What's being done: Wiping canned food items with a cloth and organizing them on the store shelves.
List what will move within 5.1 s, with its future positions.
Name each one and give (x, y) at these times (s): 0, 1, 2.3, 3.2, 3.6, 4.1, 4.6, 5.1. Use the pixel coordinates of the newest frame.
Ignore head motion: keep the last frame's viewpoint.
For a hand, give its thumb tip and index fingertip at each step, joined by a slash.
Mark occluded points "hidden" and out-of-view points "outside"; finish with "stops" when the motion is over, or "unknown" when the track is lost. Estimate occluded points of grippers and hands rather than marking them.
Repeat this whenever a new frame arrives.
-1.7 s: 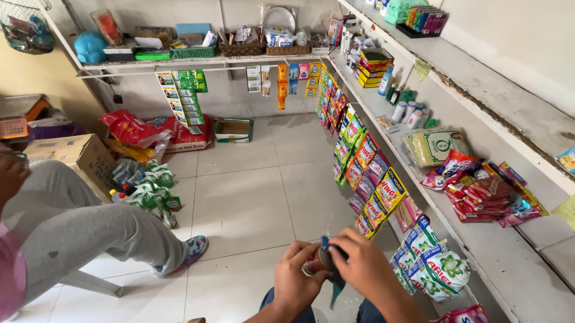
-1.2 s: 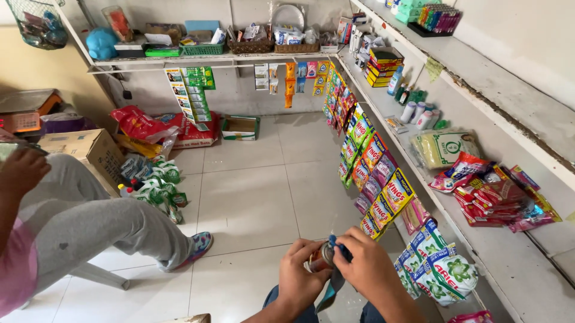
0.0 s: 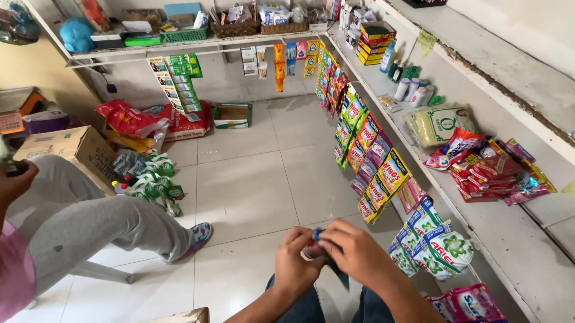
orange Argentina food can: (314, 251) (311, 246) (300, 232) (302, 234) (297, 232) (293, 231) (302, 232) (303, 230)
blue and grey cloth: (331, 257) (326, 254) (321, 243) (318, 235) (311, 240) (332, 230) (289, 247) (288, 245)
left hand: (322, 255)/(318, 234) (320, 254)/(313, 230) (287, 225)/(301, 227) (286, 227)/(301, 229) (283, 224)/(297, 229) (277, 223)/(292, 226) (282, 226)/(296, 229) (285, 223)/(300, 225)
right hand: (322, 246)/(321, 237) (325, 239)/(323, 230) (327, 242)/(325, 232) (326, 240)/(321, 230) (318, 246)/(311, 233) (337, 238)/(338, 214) (313, 263)/(297, 247) (310, 259)/(300, 246)

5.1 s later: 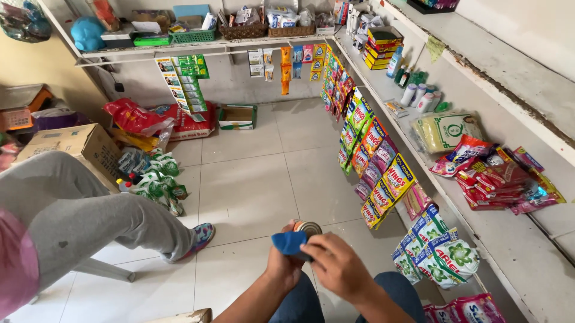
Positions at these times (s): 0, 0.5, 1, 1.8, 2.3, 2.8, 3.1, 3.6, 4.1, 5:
orange Argentina food can: (306, 231) (314, 229) (310, 224) (304, 226) (310, 225) (306, 232) (299, 228) (301, 231) (309, 238) (304, 253)
blue and grey cloth: (292, 244) (301, 242) (298, 241) (290, 247) (299, 246) (315, 247) (308, 253) (307, 256) (308, 263) (336, 256)
left hand: (289, 223)/(304, 225) (290, 223)/(315, 227) (287, 223)/(308, 225) (285, 224)/(305, 226) (288, 225)/(305, 224) (294, 222)/(309, 226) (285, 222)/(303, 224) (288, 225)/(305, 229) (294, 229)/(313, 235) (293, 240)/(309, 245)
right hand: (313, 259)/(304, 246) (306, 269)/(301, 256) (317, 261)/(308, 249) (309, 271)/(304, 263) (316, 263)/(312, 257) (326, 257)/(325, 251) (323, 265)/(321, 261) (319, 269)/(318, 266) (321, 277)/(318, 272) (348, 249)/(339, 246)

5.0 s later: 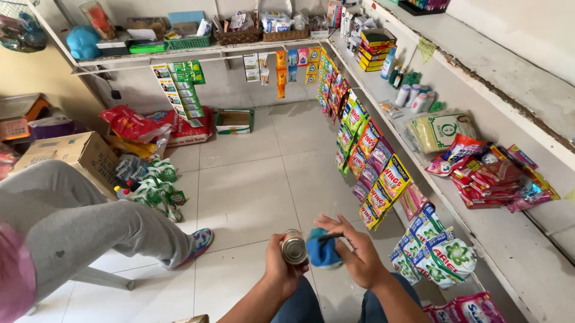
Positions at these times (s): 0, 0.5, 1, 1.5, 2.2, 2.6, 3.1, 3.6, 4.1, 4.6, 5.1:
orange Argentina food can: (293, 248) (305, 257) (387, 301) outside outside outside outside outside outside hidden hidden
blue and grey cloth: (323, 249) (314, 280) (389, 241) outside hidden hidden hidden hidden hidden (490, 253) (244, 274)
left hand: (282, 236)/(298, 240) (300, 240)/(325, 244) (381, 284)/(391, 267) outside outside outside outside outside outside (435, 213)/(442, 173) (232, 292)/(232, 279)
right hand: (333, 241)/(325, 238) (327, 268)/(314, 263) (407, 239)/(402, 234) outside outside outside outside outside outside (491, 230)/(523, 212) (261, 263)/(258, 250)

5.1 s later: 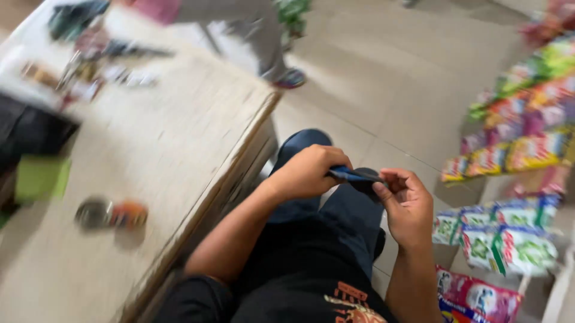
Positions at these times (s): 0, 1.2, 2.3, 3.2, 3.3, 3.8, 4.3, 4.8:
blue and grey cloth: (358, 178) (443, 228) (409, 96) (420, 73) (420, 73) (421, 75) (422, 82) (428, 78)
orange Argentina food can: (113, 214) (343, 165) (394, 87) hidden hidden hidden hidden hidden
left hand: (338, 181)/(347, 171) (346, 190)/(339, 159) (384, 83)/(394, 85) (405, 70)/(412, 81) (404, 70)/(414, 82) (399, 78)/(408, 87) (403, 81)/(410, 88) (402, 83)/(411, 90)
right hand: (377, 185)/(383, 172) (470, 218)/(466, 216) (367, 125)/(384, 97) (407, 80)/(417, 69) (403, 82)/(411, 70) (399, 90)/(406, 80) (411, 95)/(409, 86) (418, 90)/(419, 80)

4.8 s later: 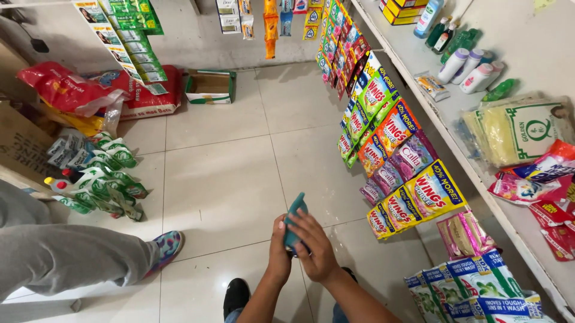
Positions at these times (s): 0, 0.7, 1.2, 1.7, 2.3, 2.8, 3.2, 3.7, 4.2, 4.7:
blue and grey cloth: (295, 221) (290, 229) (303, 229) (302, 229) (301, 223) (298, 224) (297, 230) (301, 228) (301, 225) (300, 271)
orange Argentina food can: hidden (282, 224) (294, 226) hidden hidden hidden hidden hidden hidden hidden
left hand: (278, 222)/(291, 213) (270, 223)/(286, 214) (284, 222)/(299, 214) (287, 218)/(304, 213) (283, 218)/(296, 209) (279, 219)/(293, 212) (281, 219)/(295, 212) (285, 217)/(297, 213) (287, 214)/(303, 211) (297, 245)/(297, 257)
right hand: (298, 243)/(290, 227) (295, 256)/(286, 235) (306, 262)/(300, 241) (307, 260)/(299, 240) (306, 248)/(299, 228) (305, 251)/(294, 233) (305, 257)/(294, 238) (307, 248)/(299, 240) (297, 249)/(296, 228) (293, 280)/(301, 241)

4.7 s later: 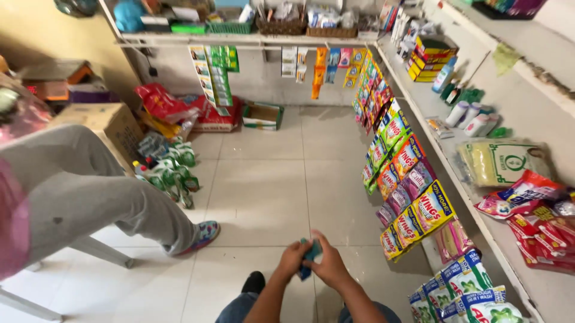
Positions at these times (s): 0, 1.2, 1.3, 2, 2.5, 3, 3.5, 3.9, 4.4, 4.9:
blue and grey cloth: (310, 256) (300, 287) (293, 293) (294, 286) (287, 277) (274, 279) (284, 278) (275, 274) (281, 268) (281, 268)
orange Argentina food can: hidden hidden hidden hidden hidden (265, 266) (271, 272) (276, 277) (283, 283) (284, 281)
left hand: (310, 240)/(308, 253) (297, 272)/(305, 272) (291, 273)/(303, 273) (287, 272)/(293, 272) (279, 268)/(289, 264) (266, 262)/(275, 260) (272, 258)/(295, 255) (263, 247)/(276, 246) (269, 254)/(291, 254) (272, 250)/(292, 254)
right hand: (303, 263)/(313, 231) (296, 306)/(300, 273) (293, 307)/(291, 279) (293, 302)/(290, 279) (288, 295)/(283, 272) (275, 297)/(272, 272) (281, 302)/(276, 268) (280, 302)/(272, 276) (290, 291)/(271, 270) (287, 279)/(292, 275)

